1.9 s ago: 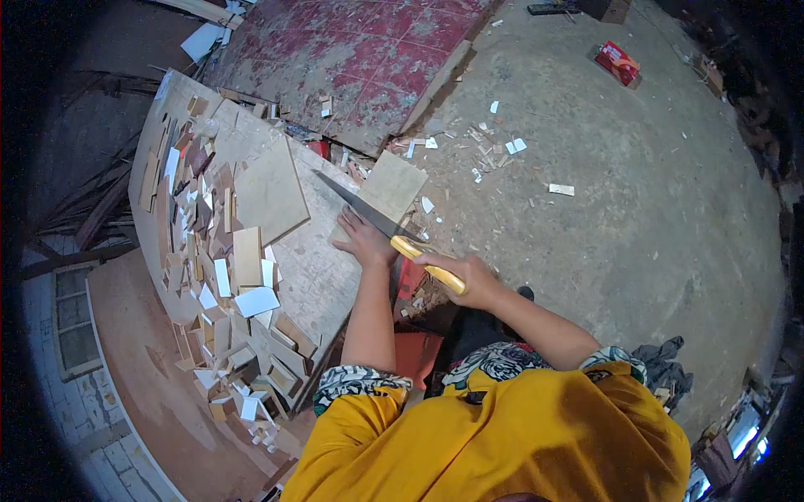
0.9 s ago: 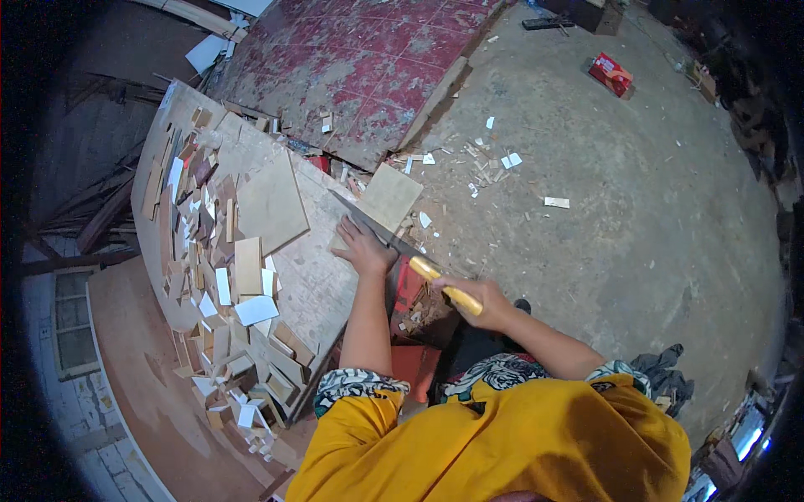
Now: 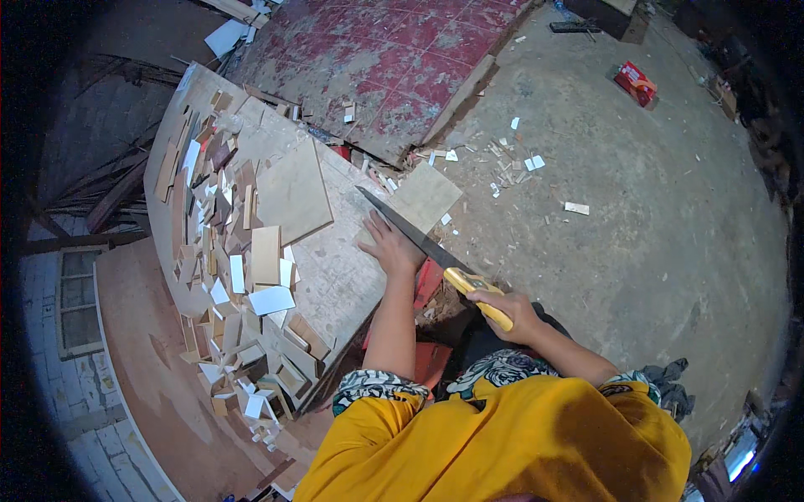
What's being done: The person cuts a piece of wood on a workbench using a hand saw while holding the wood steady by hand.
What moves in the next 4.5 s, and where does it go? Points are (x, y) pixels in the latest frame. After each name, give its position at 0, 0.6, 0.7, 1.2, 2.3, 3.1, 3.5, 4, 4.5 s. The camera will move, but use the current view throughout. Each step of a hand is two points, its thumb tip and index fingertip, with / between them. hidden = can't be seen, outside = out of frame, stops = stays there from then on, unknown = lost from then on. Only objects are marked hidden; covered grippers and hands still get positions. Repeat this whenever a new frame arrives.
hand saw with yellow handle: (438, 256) (438, 255) (439, 253) (450, 255) (465, 268) (466, 266) (478, 259) (465, 267) (469, 268)
right hand: (486, 315)/(471, 295) (483, 317)/(468, 297) (484, 311)/(469, 292) (494, 313)/(481, 292) (519, 324)/(506, 306) (517, 325)/(501, 308) (530, 313)/(518, 289) (515, 328)/(502, 308) (513, 324)/(503, 307)

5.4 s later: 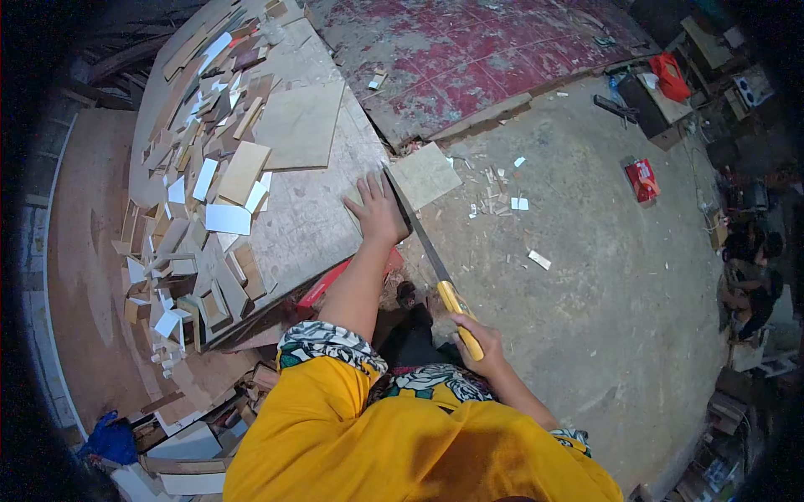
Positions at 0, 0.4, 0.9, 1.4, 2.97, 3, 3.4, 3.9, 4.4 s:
hand saw with yellow handle: (436, 264) (431, 264) (446, 266) (441, 264) (429, 242) (420, 231) (428, 247) (438, 260) (423, 230)
right hand: (456, 334)/(455, 313) (451, 336)/(450, 313) (464, 336)/(466, 312) (458, 338)/(458, 317) (447, 308)/(444, 285) (441, 302)/(436, 278) (450, 314)/(444, 297) (454, 330)/(452, 308) (444, 304)/(440, 281)

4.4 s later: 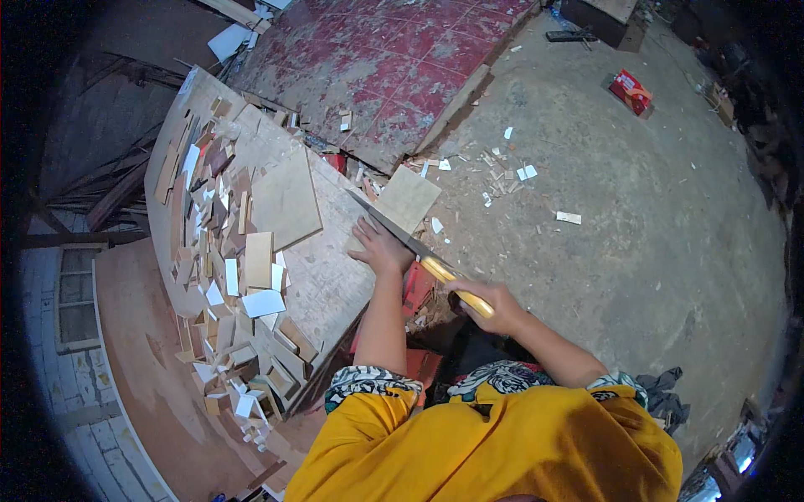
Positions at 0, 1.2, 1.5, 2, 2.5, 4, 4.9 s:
hand saw with yellow handle: (420, 251) (438, 258) (426, 253) (419, 268) (416, 261) (429, 279) (401, 258)
left hand: (410, 247)/(368, 219) (415, 253)/(378, 214) (417, 253)/(377, 218) (393, 237)/(373, 221) (394, 230)/(373, 217) (376, 237)/(362, 225) (378, 235)/(361, 225)
right hand: (468, 309)/(452, 291) (475, 310)/(462, 290) (466, 302)/(454, 282) (459, 329)/(445, 310) (456, 322)/(443, 303) (473, 344)/(455, 324) (451, 314)/(432, 300)

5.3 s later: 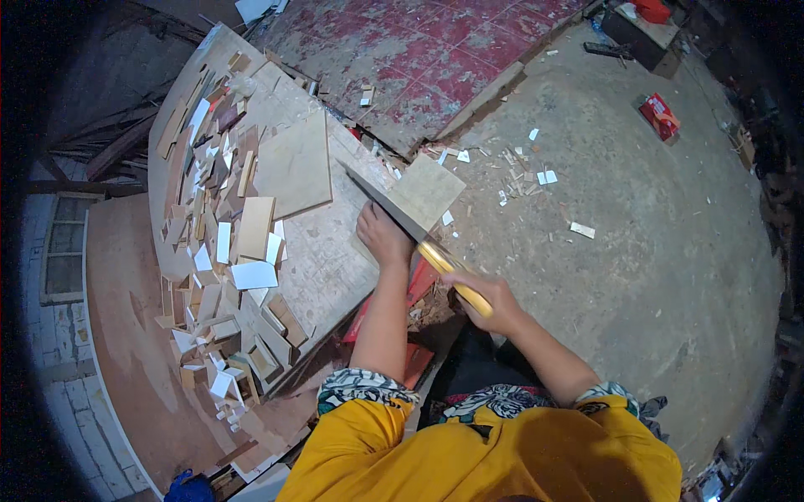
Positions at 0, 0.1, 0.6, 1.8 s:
hand saw with yellow handle: (415, 233) (442, 257) (442, 256) (433, 242)
right hand: (465, 301)/(450, 282) (477, 312)/(464, 295) (484, 326)/(469, 306) (471, 301)/(459, 280)

